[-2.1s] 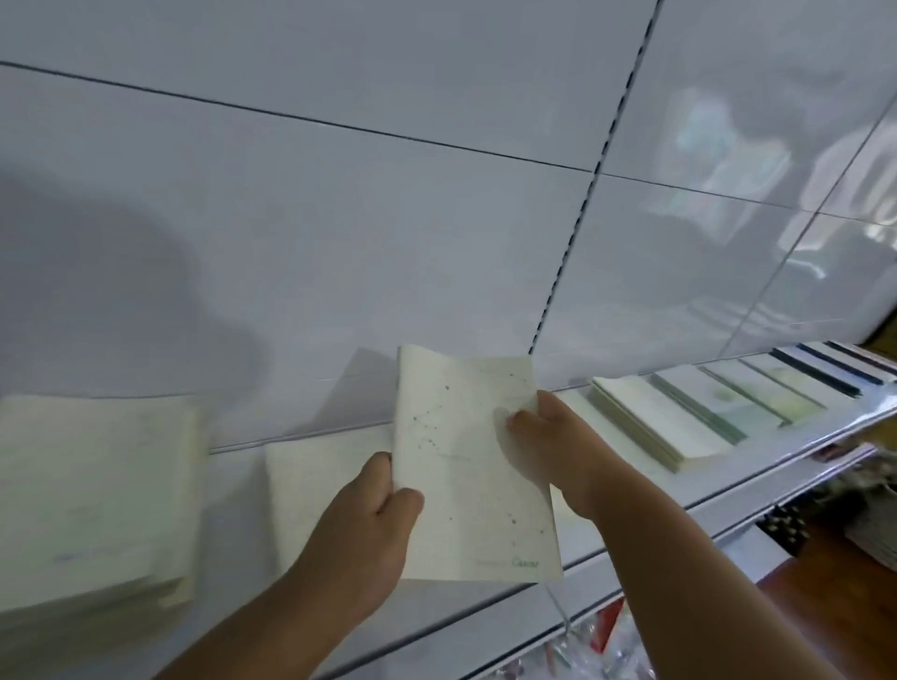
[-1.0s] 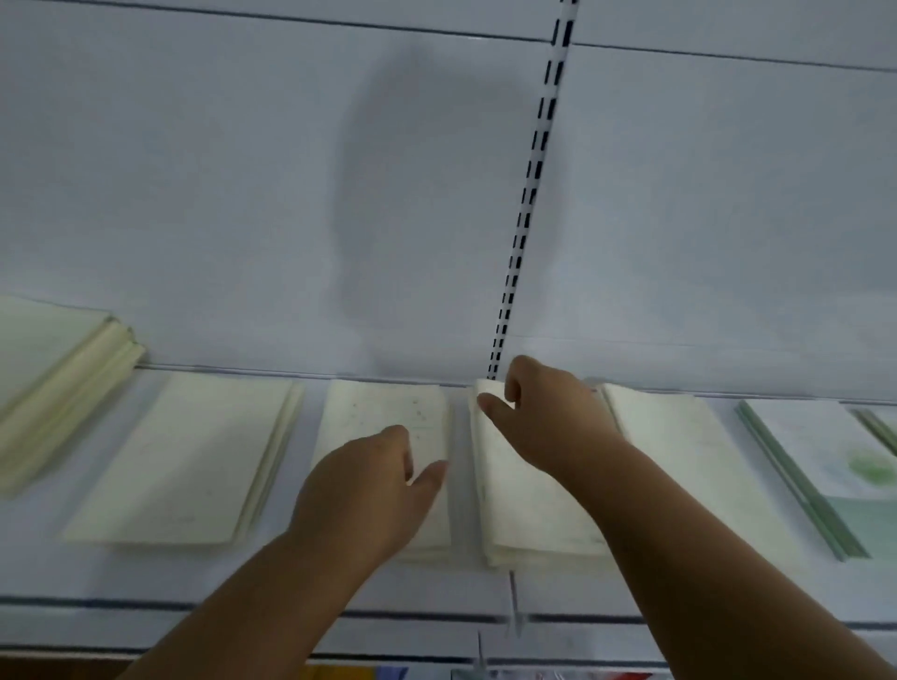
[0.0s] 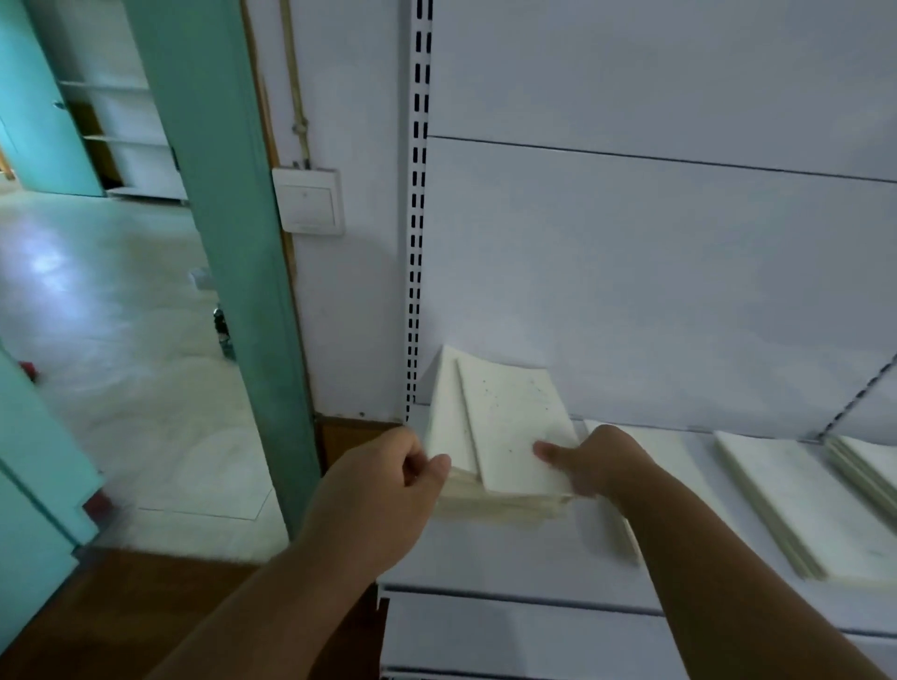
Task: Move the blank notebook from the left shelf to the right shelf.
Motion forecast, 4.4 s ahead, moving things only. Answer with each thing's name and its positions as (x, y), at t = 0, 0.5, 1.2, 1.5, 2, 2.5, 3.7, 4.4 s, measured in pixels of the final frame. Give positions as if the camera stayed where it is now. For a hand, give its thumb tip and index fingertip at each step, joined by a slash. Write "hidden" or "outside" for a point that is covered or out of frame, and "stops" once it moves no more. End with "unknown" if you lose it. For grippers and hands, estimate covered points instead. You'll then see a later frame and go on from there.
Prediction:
cream notebook with blue constellations: (516, 425) (456, 360) (498, 351) (666, 426) (842, 496) (832, 506) stops
cream notebook with pink specks: hidden hidden hidden (479, 418) (479, 418) (479, 418) (481, 350) (517, 365)
left hand: (448, 449)/(424, 474) (403, 392)/(404, 382) (428, 373)/(430, 365) (622, 426)/(606, 414) (828, 509)/(805, 517) (818, 458)/(792, 477) (460, 365)/(447, 364) (454, 368)/(457, 360)
right hand: (530, 444)/(577, 465) (557, 359)/(557, 423) (600, 386)/(579, 403) (745, 389)/(723, 421) (852, 454)/(855, 464) (810, 444)/(839, 457) (575, 365)/(564, 406) (590, 382)/(575, 405)

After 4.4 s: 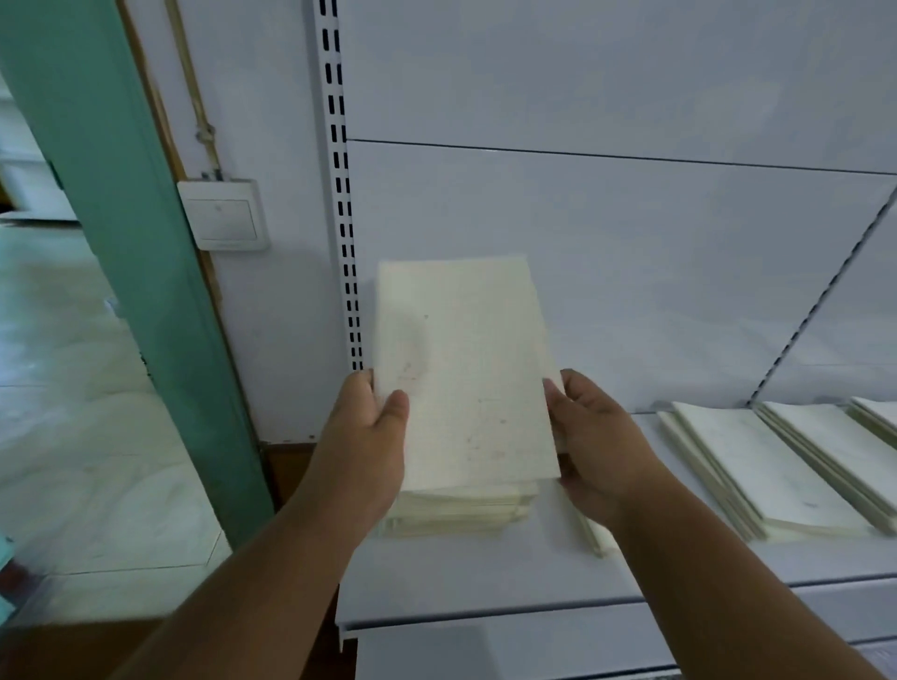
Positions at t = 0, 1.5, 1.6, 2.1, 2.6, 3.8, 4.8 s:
cream notebook with pink specks: (465, 372) (635, 465) stops
cream notebook with yellow specks: hidden (470, 433) (461, 434) (429, 379) (399, 384) outside outside
left hand: (398, 383)/(401, 374) (461, 383)/(456, 373) (424, 378)/(421, 370) (388, 387)/(376, 390) (349, 393)/(349, 388) outside (765, 460)/(750, 460)
right hand: (538, 382)/(526, 407) (488, 430)/(524, 461) (473, 443)/(508, 446) (511, 373)/(500, 419) (545, 426)/(546, 445) outside (784, 419)/(804, 433)

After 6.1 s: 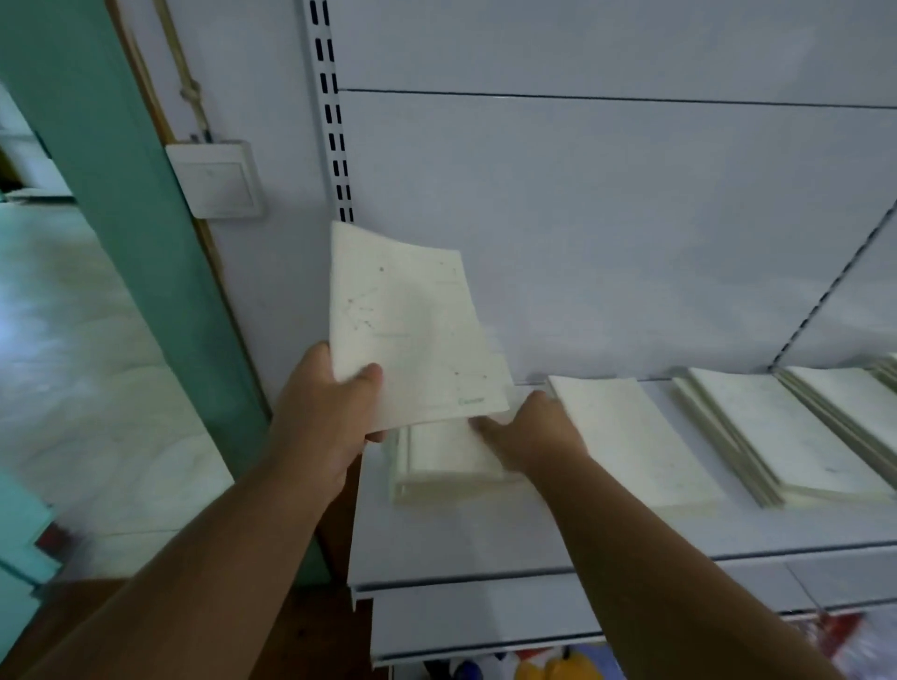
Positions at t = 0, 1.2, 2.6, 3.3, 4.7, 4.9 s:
cream notebook with green constellations: (409, 334) (856, 406) (873, 409) stops
cream notebook with blue constellations: hidden (476, 414) (476, 414) (470, 374) (690, 386) (774, 406)
left hand: (374, 360)/(364, 347) (829, 403)/(822, 418) (546, 378)/(541, 403) (410, 359)/(383, 356) (656, 390)/(643, 370) (755, 411)/(737, 396)
right hand: (470, 403)/(517, 422) (895, 379)/(886, 392) (534, 384)/(571, 416) (515, 344)/(531, 371) (740, 354)/(730, 363) (813, 373)/(804, 379)

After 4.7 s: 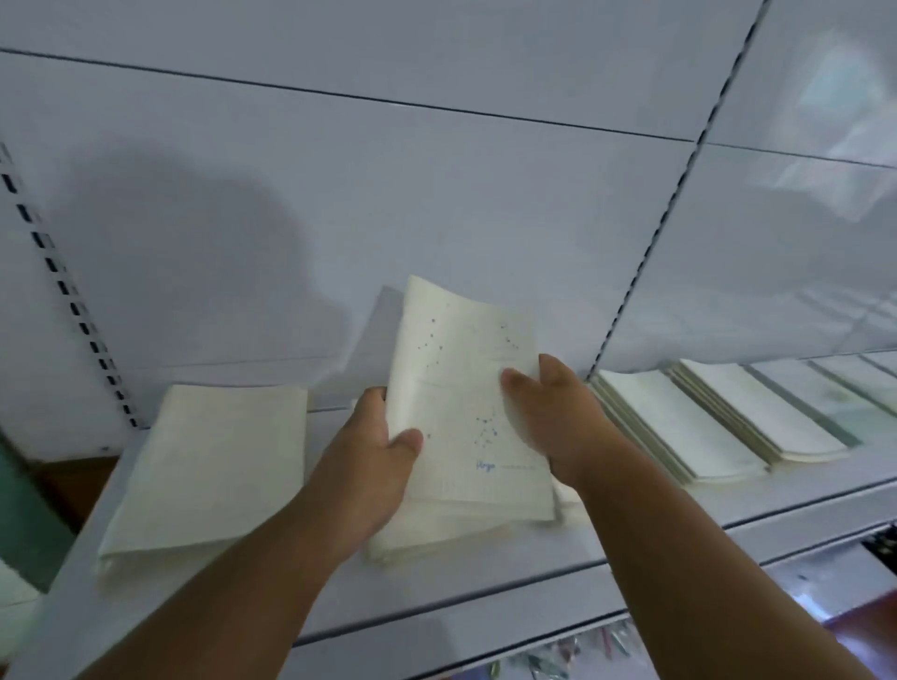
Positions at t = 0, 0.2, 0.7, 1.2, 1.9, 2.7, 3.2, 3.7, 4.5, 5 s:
cream notebook with blue constellations: (465, 407) (567, 417) (587, 446) (580, 434) stops
cream notebook with pink specks: (213, 465) (213, 465) (213, 465) (213, 465) (164, 373) (187, 396) (415, 445) (446, 455) stops
cream notebook with yellow specks: hidden hidden hidden hidden hidden hidden (224, 460) (224, 460) (239, 464) (254, 471)
left hand: (412, 417)/(405, 394) (532, 428)/(521, 413) (571, 443)/(530, 419) (257, 402)/(234, 396) (58, 410)/(40, 387) (85, 424)/(73, 387) (357, 455)/(346, 439) (369, 446)/(330, 437) (78, 463)/(93, 448) (81, 473)/(107, 454)
right hand: (505, 372)/(501, 381) (591, 384)/(590, 390) (577, 404)/(591, 393) (312, 441)/(357, 462) (222, 359)/(237, 401) (260, 391)/(254, 422) (442, 389)/(457, 404) (412, 404)/(440, 416) (304, 439)/(323, 429) (243, 479)/(312, 482)

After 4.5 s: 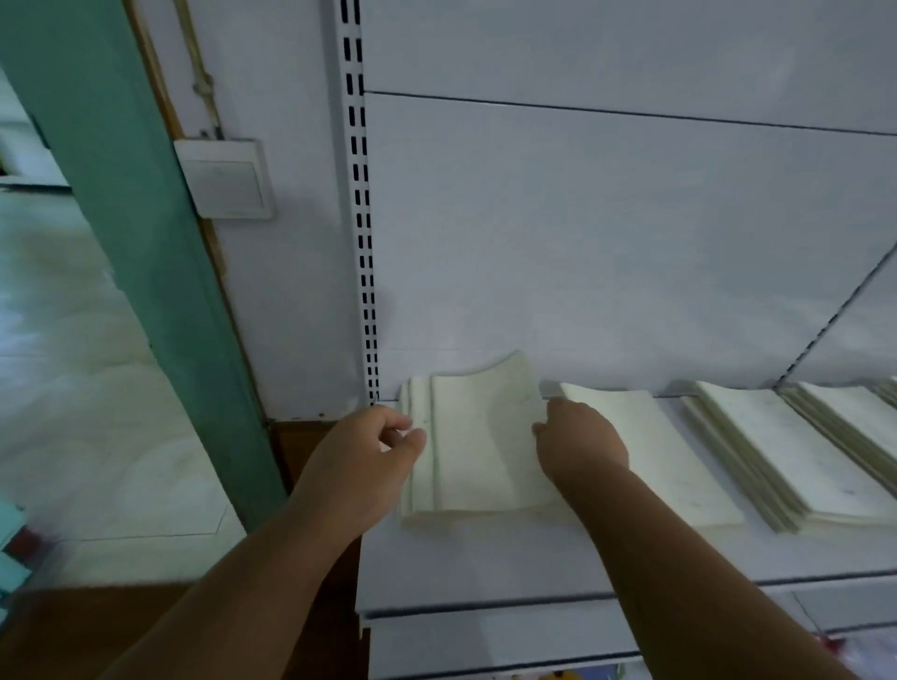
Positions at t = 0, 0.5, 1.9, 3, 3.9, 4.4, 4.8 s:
cream notebook with yellow specks: (488, 439) (504, 447) (453, 362) outside outside outside outside
left hand: (420, 424)/(413, 413) (419, 433)/(418, 419) (389, 381)/(373, 366) outside outside (850, 489)/(841, 526) (661, 519)/(634, 551)
right hand: (543, 423)/(550, 416) (492, 452)/(540, 462) (531, 363)/(528, 378) outside outside (827, 443)/(828, 463) (565, 468)/(568, 470)

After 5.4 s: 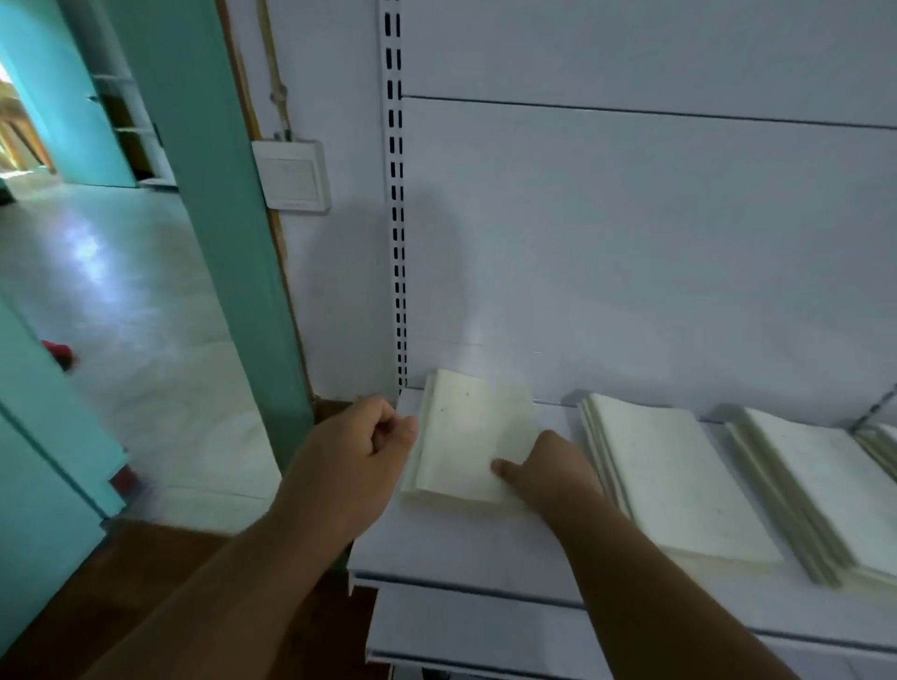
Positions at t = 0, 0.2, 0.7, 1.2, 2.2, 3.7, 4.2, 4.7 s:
cream notebook with green constellations: (476, 437) (483, 435) (491, 439) (447, 341) (625, 405) outside outside hidden
left hand: (412, 412)/(401, 439) (426, 404)/(412, 432) (435, 412)/(419, 436) (408, 385)/(423, 381) (568, 470)/(570, 461) outside outside (553, 455)/(535, 496)
right hand: (493, 461)/(528, 444) (502, 456)/(536, 454) (549, 442)/(549, 462) (541, 372)/(504, 409) (681, 387)/(662, 400) outside outside (560, 445)/(562, 481)

